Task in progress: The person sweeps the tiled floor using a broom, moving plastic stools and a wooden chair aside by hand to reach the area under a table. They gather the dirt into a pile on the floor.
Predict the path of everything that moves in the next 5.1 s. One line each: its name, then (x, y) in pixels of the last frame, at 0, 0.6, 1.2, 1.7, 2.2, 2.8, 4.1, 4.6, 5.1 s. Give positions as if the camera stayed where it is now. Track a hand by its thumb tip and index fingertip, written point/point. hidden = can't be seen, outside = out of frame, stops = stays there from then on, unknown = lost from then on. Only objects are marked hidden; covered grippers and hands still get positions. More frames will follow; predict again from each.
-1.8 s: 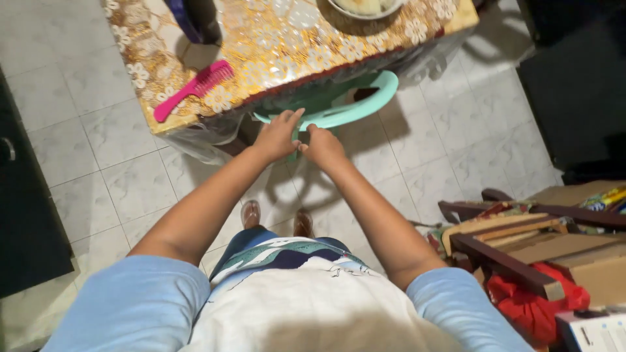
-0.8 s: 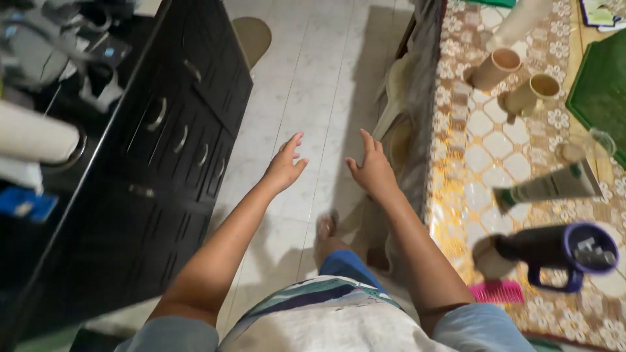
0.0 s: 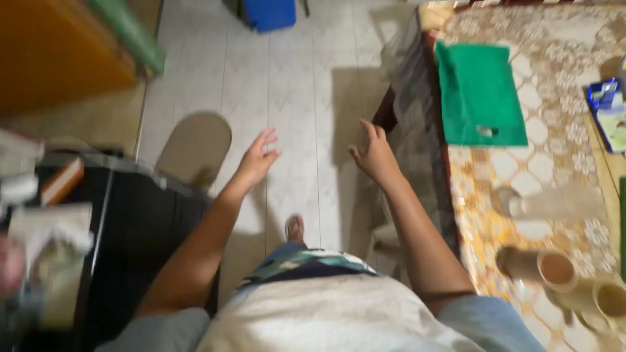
broom with wooden handle: hidden hidden (488, 21) (489, 53) (528, 8) outside (324, 52) (343, 203) (330, 147)
left hand: (278, 152)/(273, 128) (359, 6)/outside outside (431, 45)/(440, 47) (444, 28)/(453, 28) outside (320, 92)/(322, 102) (325, 146)/(326, 153) (318, 154)/(321, 160)
right hand: (350, 154)/(363, 127) (409, 16)/outside (447, 22)/(455, 35) (434, 60)/(435, 71) (455, 28)/(462, 37) outside (295, 64)/(290, 68) (313, 192)/(308, 191) (295, 158)/(295, 165)

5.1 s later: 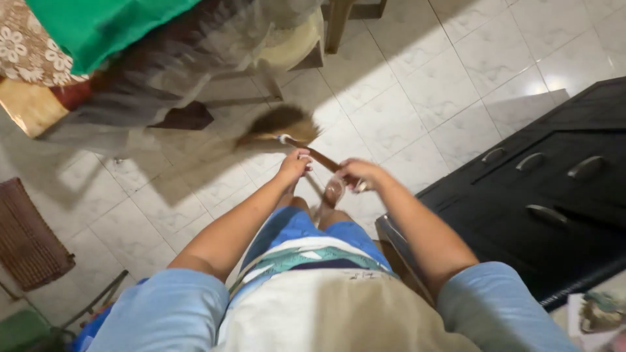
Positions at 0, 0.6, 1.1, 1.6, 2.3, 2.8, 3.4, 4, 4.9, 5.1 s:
broom with wooden handle: (301, 148) (511, 13) outside outside outside outside outside outside outside outside
left hand: (307, 159)/(308, 154) (445, 63)/(442, 57) outside outside outside outside outside outside outside outside
right hand: (335, 178)/(336, 175) (511, 78)/(518, 72) outside outside outside outside outside outside outside outside

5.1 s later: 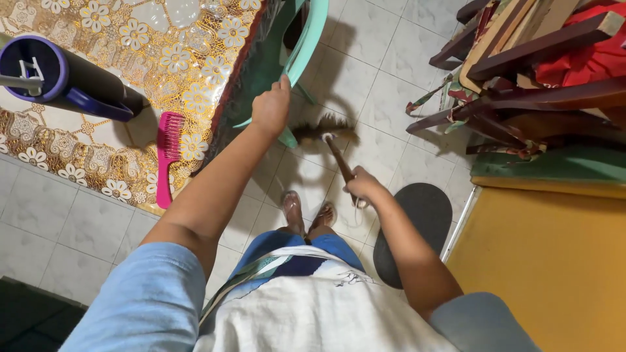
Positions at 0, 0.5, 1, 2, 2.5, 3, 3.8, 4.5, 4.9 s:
broom with wooden handle: (334, 149) (333, 133) (359, 114) (372, 135) (354, 78) (350, 121) (348, 138) (363, 168) (344, 191)
mint green plastic chair: (284, 61) (279, 59) (288, 68) (279, 100) (286, 72) (283, 62) (289, 70) (273, 118) (273, 118)
left hand: (280, 106)/(282, 78) (275, 104)/(276, 75) (288, 107)/(290, 82) (333, 147)/(322, 133) (279, 88)/(284, 86) (274, 78)/(279, 77) (279, 87)/(284, 87) (286, 151)/(287, 147) (310, 222)/(310, 217)
right hand: (346, 188)/(352, 176) (341, 174)/(346, 165) (372, 165)/(382, 158) (403, 171)/(405, 156) (377, 125)/(378, 111) (397, 161)/(389, 145) (391, 175)/(388, 160) (420, 173)/(417, 168) (380, 208)/(382, 199)

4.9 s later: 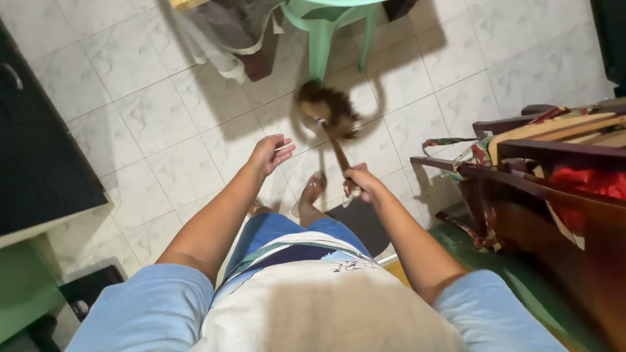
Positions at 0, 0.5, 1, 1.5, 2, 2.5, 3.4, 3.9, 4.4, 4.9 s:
broom with wooden handle: (330, 135) (294, 112) (244, 141) (157, 117) (89, 150) (104, 26) (30, 156) outside outside outside
left hand: (280, 137)/(283, 136) (241, 176)/(246, 171) (198, 202)/(203, 196) (174, 204)/(178, 198) (153, 158)/(160, 157) (117, 118)/(118, 113) (59, 167)/(69, 169) outside outside outside
right hand: (346, 172)/(352, 168) (302, 162)/(310, 161) (287, 195)/(285, 200) (188, 119)/(191, 122) (165, 142)/(170, 146) (157, 63)/(154, 46) (44, 136)/(50, 134) outside outside outside

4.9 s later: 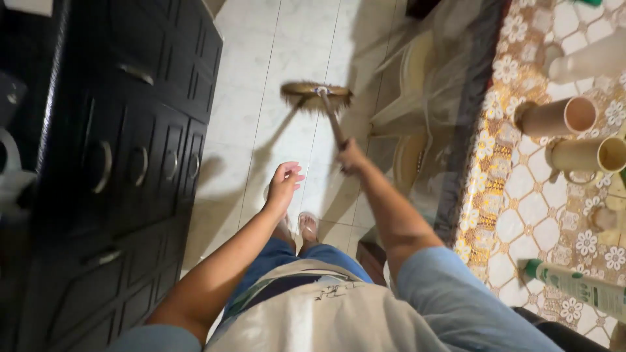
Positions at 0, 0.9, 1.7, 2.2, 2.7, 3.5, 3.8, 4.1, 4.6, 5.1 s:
broom with wooden handle: (328, 106) (292, 23) outside outside outside outside outside outside outside outside
left hand: (295, 170)/(297, 165) (279, 79)/(280, 76) (254, 30)/(254, 34) outside outside outside outside outside outside outside
right hand: (335, 154)/(343, 144) (318, 84)/(322, 87) outside outside outside outside outside outside outside outside

